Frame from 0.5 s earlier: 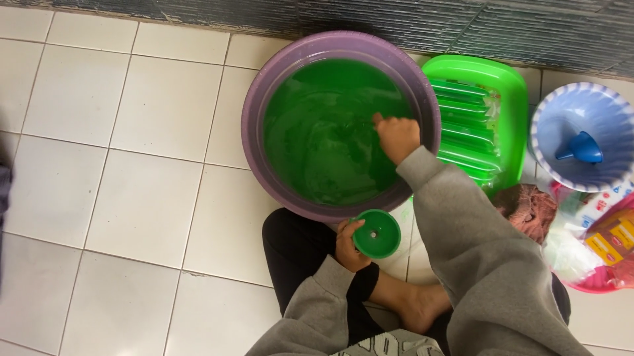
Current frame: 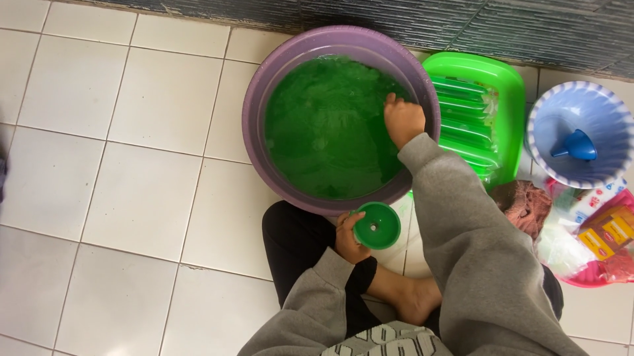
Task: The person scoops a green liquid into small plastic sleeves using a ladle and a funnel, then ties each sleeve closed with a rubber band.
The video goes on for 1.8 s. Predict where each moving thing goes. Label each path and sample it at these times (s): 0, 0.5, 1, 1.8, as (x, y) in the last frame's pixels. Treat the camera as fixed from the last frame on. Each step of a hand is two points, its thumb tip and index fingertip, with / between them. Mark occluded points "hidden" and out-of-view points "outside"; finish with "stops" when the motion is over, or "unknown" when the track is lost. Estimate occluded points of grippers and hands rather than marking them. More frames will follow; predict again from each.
metal ladle: (381, 107) (371, 161) (365, 102) (397, 150)
right hand: (389, 108)/(394, 99) (393, 165)/(389, 161) (399, 117)/(405, 111) (416, 152)/(417, 159)

